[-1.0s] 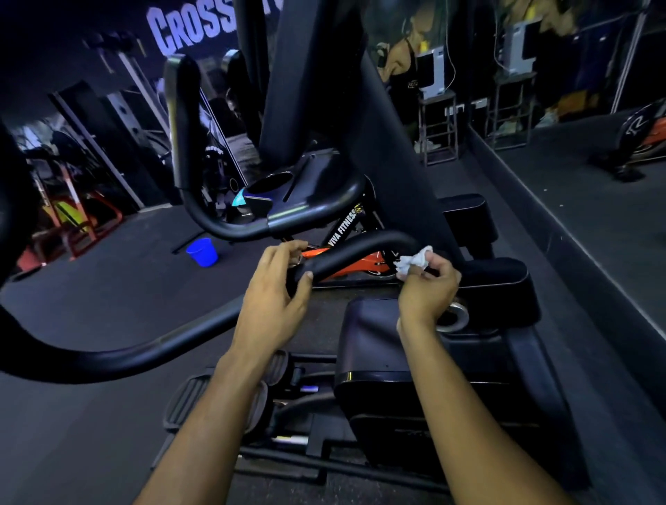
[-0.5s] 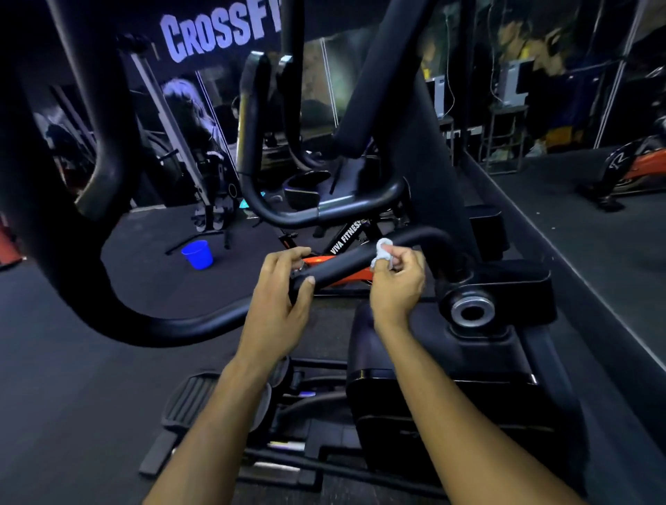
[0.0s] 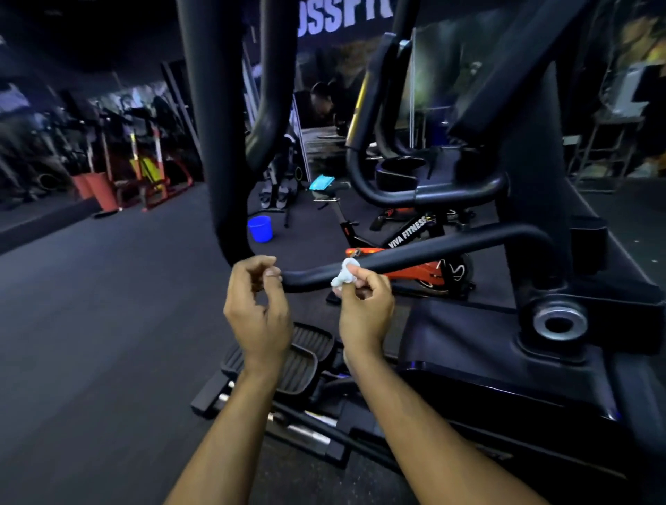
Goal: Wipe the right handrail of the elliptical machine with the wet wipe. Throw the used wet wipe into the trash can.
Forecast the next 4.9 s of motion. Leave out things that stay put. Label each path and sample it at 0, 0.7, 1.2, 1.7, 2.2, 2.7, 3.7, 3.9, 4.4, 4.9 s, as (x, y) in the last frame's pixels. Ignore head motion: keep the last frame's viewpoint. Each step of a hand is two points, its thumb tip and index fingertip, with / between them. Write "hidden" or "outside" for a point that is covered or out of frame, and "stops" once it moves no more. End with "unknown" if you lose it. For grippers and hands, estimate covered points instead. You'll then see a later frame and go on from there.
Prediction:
crumpled white wet wipe: (347, 273) (221, 231) (310, 276) (482, 253) (388, 319) (156, 428) (16, 333) (26, 310) (24, 268) (63, 231)
left hand: (264, 273)/(271, 266) (204, 235)/(203, 228) (312, 298)/(316, 295) (478, 272)/(478, 269) (377, 328)/(376, 332) (145, 438)/(154, 441) outside (9, 311)/(13, 309) (20, 267)/(17, 265) (62, 232)/(60, 229)
right hand: (346, 285)/(348, 267) (216, 244)/(228, 235) (329, 282)/(313, 277) (482, 269)/(488, 261) (388, 329)/(395, 316) (156, 436)/(159, 423) (23, 327)/(20, 327) (32, 304)/(30, 306) (29, 266)/(29, 266) (65, 228)/(66, 227)

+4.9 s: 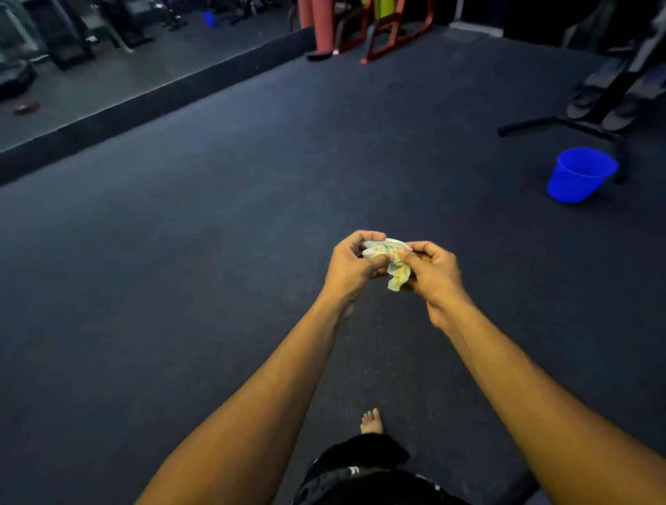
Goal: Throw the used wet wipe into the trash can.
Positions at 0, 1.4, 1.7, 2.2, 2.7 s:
crumpled white wet wipe: (391, 257) (611, 69) (620, 67) (617, 103) (586, 154)
left hand: (389, 262)/(383, 246) (603, 66)/(605, 65) (613, 65)/(614, 62) (608, 104)/(612, 99) (582, 154)/(583, 151)
right hand: (400, 252)/(399, 248) (620, 69)/(623, 65) (629, 71)/(631, 67) (623, 107)/(626, 103) (592, 157)/(594, 154)

